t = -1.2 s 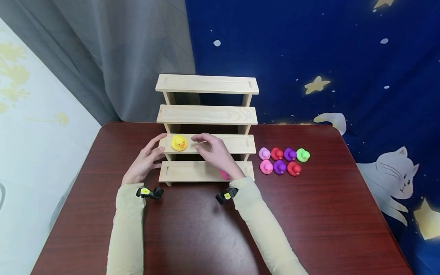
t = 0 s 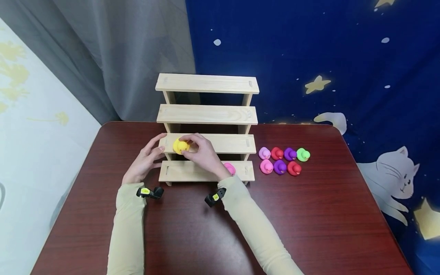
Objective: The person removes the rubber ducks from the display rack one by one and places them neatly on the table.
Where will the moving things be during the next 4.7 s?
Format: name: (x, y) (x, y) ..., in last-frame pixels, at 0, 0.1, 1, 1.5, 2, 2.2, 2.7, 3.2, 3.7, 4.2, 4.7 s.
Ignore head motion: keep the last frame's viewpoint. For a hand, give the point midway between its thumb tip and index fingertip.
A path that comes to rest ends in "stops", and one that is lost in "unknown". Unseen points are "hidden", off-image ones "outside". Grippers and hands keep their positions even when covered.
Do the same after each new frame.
yellow rubber duck: (181, 146) (181, 147) (198, 148) (212, 150) (225, 151) (230, 150) (240, 150) (254, 149) (268, 152) (280, 155) (295, 161)
right hand: (176, 146) (177, 146) (193, 149) (207, 150) (221, 150) (227, 150) (238, 150) (252, 149) (267, 152) (279, 154) (294, 160)

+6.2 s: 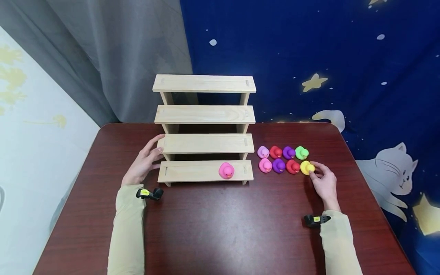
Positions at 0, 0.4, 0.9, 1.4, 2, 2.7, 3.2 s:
left hand: (159, 141) (159, 141) (159, 141) (159, 140) (152, 149) (160, 167) (161, 169)
right hand: (308, 167) (309, 163) (291, 162) (272, 163) (251, 165) (232, 167) (223, 171)

